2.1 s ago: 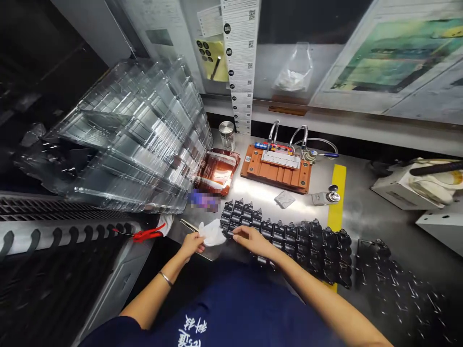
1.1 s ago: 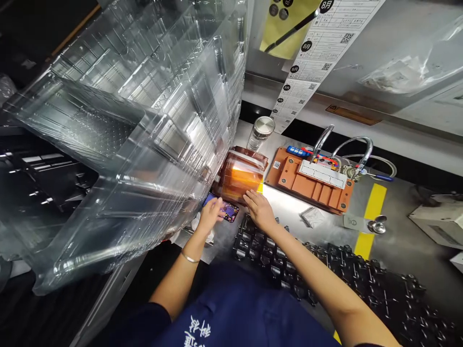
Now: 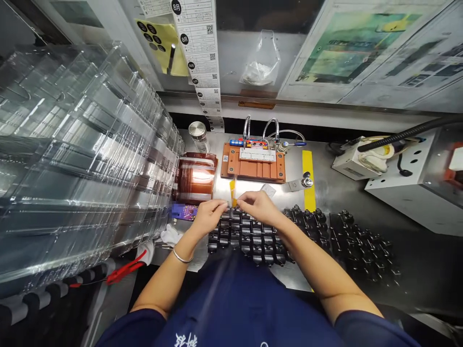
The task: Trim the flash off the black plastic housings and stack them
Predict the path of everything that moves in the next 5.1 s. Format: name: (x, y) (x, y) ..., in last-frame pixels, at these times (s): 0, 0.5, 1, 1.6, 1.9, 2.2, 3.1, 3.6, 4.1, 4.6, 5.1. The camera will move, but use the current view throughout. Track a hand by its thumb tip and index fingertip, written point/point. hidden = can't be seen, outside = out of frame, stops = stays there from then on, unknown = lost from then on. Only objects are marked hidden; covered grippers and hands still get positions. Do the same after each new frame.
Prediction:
amber film strip: (233, 192) (290, 185) (305, 194) (290, 191) (279, 188) (273, 174) (258, 157) stops
left hand: (225, 203)/(227, 207) (181, 192)/(182, 191) (264, 158)/(263, 157) (303, 147)/(305, 149) (302, 153)/(304, 157) (269, 174)/(267, 179) (245, 156)/(242, 159) (244, 156)/(239, 160) (244, 155)/(240, 158) (244, 156)/(240, 158) (204, 188)/(197, 180)
right hand: (238, 201)/(238, 205) (288, 195)/(288, 198) (308, 206)/(305, 211) (293, 203)/(291, 209) (283, 203)/(284, 211) (286, 175)/(284, 178) (273, 162)/(274, 164) (274, 162)/(277, 165) (275, 161)/(277, 163) (273, 160)/(277, 164) (320, 227)/(326, 226)

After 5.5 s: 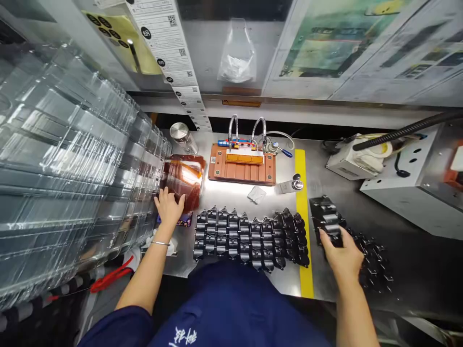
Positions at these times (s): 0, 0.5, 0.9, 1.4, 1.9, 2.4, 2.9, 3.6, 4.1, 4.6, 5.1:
black plastic housing: (327, 220) (240, 169) (245, 160) (245, 160) (244, 184) (193, 213) outside outside stops
left hand: (183, 196)/(175, 190) (229, 181)/(229, 175) (238, 168)/(242, 165) (239, 167)/(241, 164) (230, 190)/(224, 181) (170, 246)/(174, 239) outside (157, 225)/(159, 218) (177, 214)/(181, 206) (177, 207)/(172, 195) (169, 186)/(161, 176)
right hand: (317, 228)/(327, 223) (244, 180)/(239, 174) (282, 155)/(285, 150) (290, 148)/(290, 144) (264, 188)/(264, 178) (211, 245)/(203, 232) (177, 213)/(173, 194) (184, 209)/(179, 201) (187, 216)/(179, 198) (181, 198)/(183, 188) (189, 178)/(197, 178)

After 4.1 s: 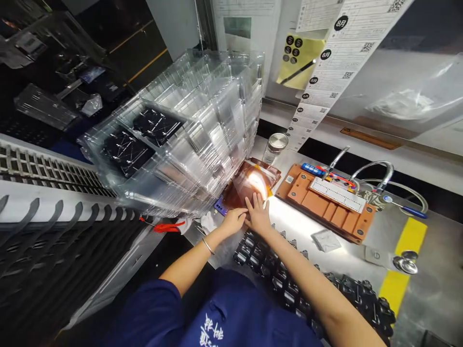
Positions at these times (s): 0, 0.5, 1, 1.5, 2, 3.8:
amber film strip: hidden hidden (265, 178) (275, 194) (278, 206) (356, 216)
left hand: (242, 213)/(245, 207) (243, 206)/(240, 193) (247, 185)/(243, 173) (262, 201)/(264, 201) (269, 209)/(270, 213) (365, 215)/(356, 216)
right hand: (244, 218)/(245, 198) (249, 200)/(253, 192) (269, 187)/(273, 190) (275, 198)/(274, 196) (285, 211)/(281, 215) (385, 227)/(381, 227)

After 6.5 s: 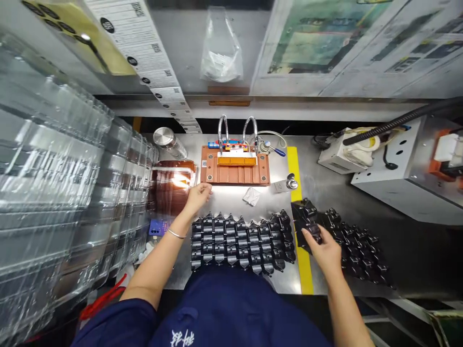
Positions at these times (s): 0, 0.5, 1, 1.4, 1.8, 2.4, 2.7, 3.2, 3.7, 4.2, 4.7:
amber film strip: hidden hidden hidden hidden hidden hidden hidden (168, 203) (172, 224) (178, 233) (188, 225)
black plastic housing: (307, 223) (234, 172) (238, 162) (237, 166) (236, 214) outside outside stops
left hand: (213, 185)/(212, 187) (228, 177)/(231, 174) (228, 172)/(231, 167) (223, 174)/(214, 167) (210, 233)/(217, 231) outside outside (145, 209)/(156, 211) (173, 231)/(181, 232) (179, 241)/(184, 247) (172, 227)/(178, 228)
right hand: (298, 228)/(302, 223) (239, 180)/(235, 173) (278, 148)/(277, 145) (252, 172)/(256, 163) (235, 230)/(234, 228) (173, 232)/(169, 218) (168, 222)/(164, 204) (171, 226)/(167, 218) (170, 231)/(168, 231) (179, 242)/(177, 246) (196, 227)/(203, 227)

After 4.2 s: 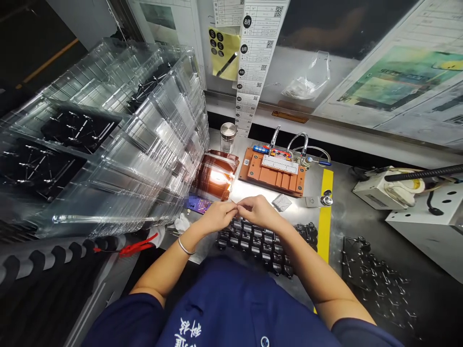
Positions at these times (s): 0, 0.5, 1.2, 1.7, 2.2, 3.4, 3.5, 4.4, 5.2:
amber film strip: (236, 203) (243, 201) (298, 206) (306, 196) (297, 190) (282, 166) stops
black plastic housing: (311, 239) (311, 239) (311, 239) hidden hidden hidden hidden hidden (322, 240)
left hand: (234, 210)/(236, 217) (227, 199)/(229, 203) (213, 184)/(212, 179) (323, 168)/(325, 169) unknown
right hand: (239, 209)/(234, 213) (256, 201)/(258, 205) (306, 216)/(301, 217) (311, 212)/(302, 211) (306, 200)/(300, 202) (297, 173)/(301, 176) (297, 173)/(301, 176) (297, 173)/(302, 176) (318, 236)/(322, 235)

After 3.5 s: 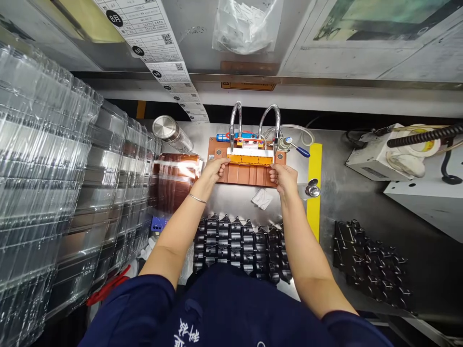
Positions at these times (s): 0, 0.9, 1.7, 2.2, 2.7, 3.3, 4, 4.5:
black plastic housing: hidden hidden (303, 252) (264, 209) (249, 163) (249, 162) (250, 222) outside
blue-handled valve lever: (302, 151) (302, 151) (302, 151) (302, 151) (302, 151) (307, 138) (311, 144) (311, 144)
left hand: (232, 159)/(225, 162) (230, 158)/(226, 161) (228, 167)/(224, 167) (240, 199)/(239, 190) (240, 171)/(246, 166) (240, 172)/(248, 164) (229, 219)/(229, 207) (118, 337)/outside
right hand: (270, 165)/(275, 168) (270, 164)/(276, 168) (301, 243)/(306, 235) (279, 216)/(278, 204) (285, 171)/(283, 162) (306, 140)/(306, 135) (273, 220)/(268, 204) (217, 327)/(207, 284)

